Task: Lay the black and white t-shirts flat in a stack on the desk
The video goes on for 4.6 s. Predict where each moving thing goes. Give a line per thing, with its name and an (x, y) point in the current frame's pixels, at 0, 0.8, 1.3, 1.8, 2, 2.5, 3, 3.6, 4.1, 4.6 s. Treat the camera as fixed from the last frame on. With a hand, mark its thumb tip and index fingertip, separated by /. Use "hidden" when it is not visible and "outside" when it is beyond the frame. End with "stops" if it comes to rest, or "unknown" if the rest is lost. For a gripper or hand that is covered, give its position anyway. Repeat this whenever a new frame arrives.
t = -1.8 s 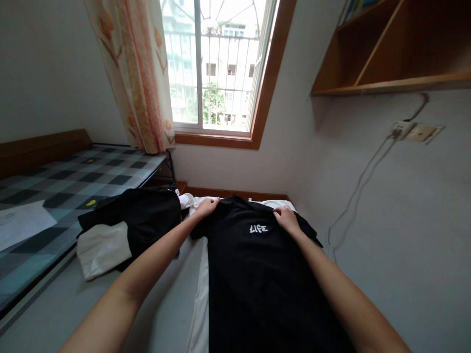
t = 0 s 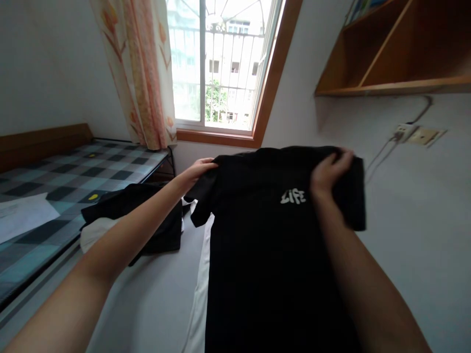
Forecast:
black t-shirt with small LIFE logo: (269, 260) (258, 262) (257, 261) (259, 264) (259, 264) (264, 272) (267, 281) (272, 290) (277, 301) (265, 295)
left hand: (220, 168)/(219, 165) (200, 193)/(206, 192) (199, 195)/(205, 191) (209, 218)/(213, 215) (211, 236)/(212, 232) (213, 250)/(214, 239) (219, 272)/(223, 264) (222, 351)/(234, 316) outside/(219, 297) (206, 283)/(211, 276)
right hand: (330, 155)/(334, 146) (264, 209)/(268, 204) (263, 212)/(267, 205) (266, 214)/(265, 212) (269, 221)/(268, 219) (319, 258)/(323, 259) (335, 283)/(339, 284) (344, 279)/(346, 292) (361, 333)/(341, 304) (331, 291)/(329, 290)

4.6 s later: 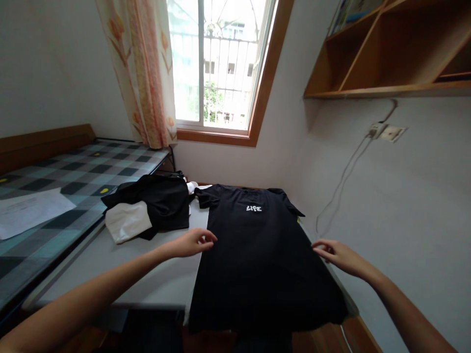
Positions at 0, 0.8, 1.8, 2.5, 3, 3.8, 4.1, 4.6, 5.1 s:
black t-shirt with small LIFE logo: (259, 253) (253, 243) (252, 237) (252, 238) (253, 238) (244, 216) stops
left hand: (214, 246)/(217, 244) (204, 192)/(206, 193) (204, 185)/(204, 185) (222, 204)/(219, 196) (223, 204)/(220, 196) (223, 203)/(220, 195) (214, 196)/(213, 193) (207, 194)/(204, 191) (198, 180)/(197, 176)
right hand: (310, 251)/(310, 252) (247, 213)/(248, 207) (247, 216)/(249, 208) (290, 203)/(298, 204) (306, 203)/(306, 202) (258, 204)/(263, 198) (248, 209)/(253, 202) unknown

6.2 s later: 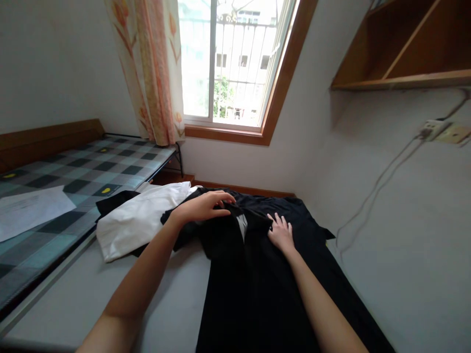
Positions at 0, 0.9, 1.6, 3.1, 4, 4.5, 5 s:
black Nike t-shirt: (224, 227) (228, 230) (277, 219) (261, 210) (263, 222) (256, 220) (250, 240)
left hand: (229, 209)/(235, 202) (221, 209)/(224, 198) (227, 183)/(226, 181) (224, 188)/(221, 183) (245, 207)/(242, 187) (225, 180)/(224, 183) (213, 174)/(219, 200)
right hand: (267, 225)/(268, 215) (240, 231)/(243, 211) (315, 192)/(318, 187) (317, 193)/(330, 187) (286, 185)/(275, 185) (294, 187)/(290, 186) (260, 209)/(255, 211)

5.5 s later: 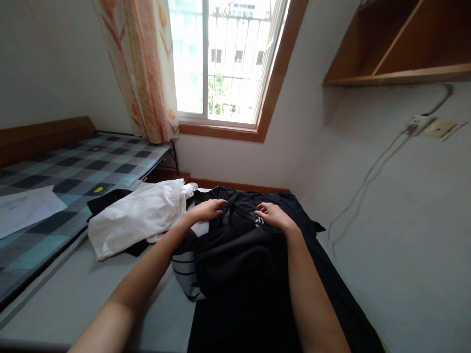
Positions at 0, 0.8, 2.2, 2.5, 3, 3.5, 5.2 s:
black Nike t-shirt: (232, 250) (228, 225) (223, 232) (223, 232) (226, 245) (231, 228) (258, 283)
left hand: (224, 214)/(229, 204) (183, 175)/(187, 173) (201, 178)/(205, 177) (202, 179)/(205, 179) (190, 247)/(195, 230) unknown
right hand: (254, 212)/(254, 213) (264, 192)/(265, 184) (247, 216)/(247, 199) (246, 219)/(243, 212) (256, 234)/(254, 221) (270, 227)/(268, 218) (290, 214)/(292, 215)

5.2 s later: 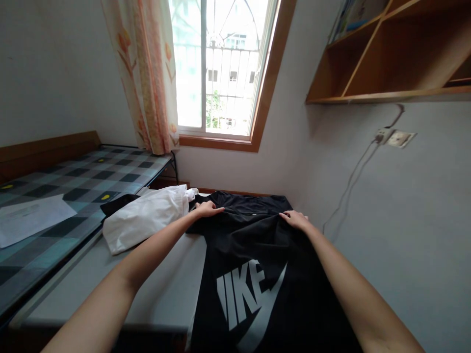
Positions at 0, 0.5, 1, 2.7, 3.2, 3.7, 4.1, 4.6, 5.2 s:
black Nike t-shirt: (254, 275) (253, 273) (252, 254) (254, 252) (254, 253) (254, 255) (258, 259) (263, 262) (264, 260)
left hand: (225, 210)/(216, 215) (227, 210)/(230, 208) (226, 189)/(226, 187) (229, 214)/(227, 203) (230, 214)/(227, 203) (229, 214)/(227, 204) (225, 217)/(227, 215) (217, 284)/(231, 280) (223, 253)/(223, 257)
right hand: (280, 213)/(283, 215) (279, 212)/(281, 213) (277, 190)/(276, 190) unknown

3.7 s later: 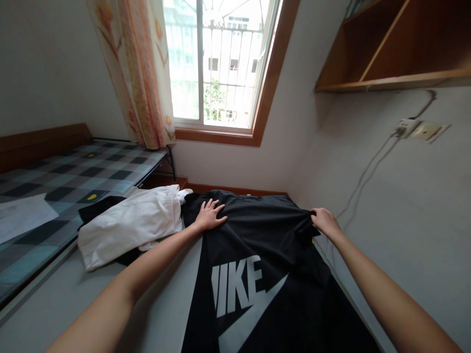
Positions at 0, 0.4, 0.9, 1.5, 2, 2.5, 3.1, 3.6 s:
black Nike t-shirt: (254, 265) (258, 272) (264, 278) (266, 281) (262, 291) (252, 279) stops
left hand: (226, 218)/(224, 206) (221, 223)/(224, 220) (209, 311)/(226, 306) (216, 274)/(216, 276) (200, 313)/(204, 282) (205, 264)/(210, 246) (206, 262)/(210, 240) (208, 246)/(211, 229)
right hand: (310, 215)/(308, 211) (314, 260)/(306, 250) (321, 267)/(325, 269) (333, 286)/(331, 278) outside (282, 244)/(281, 235) unknown

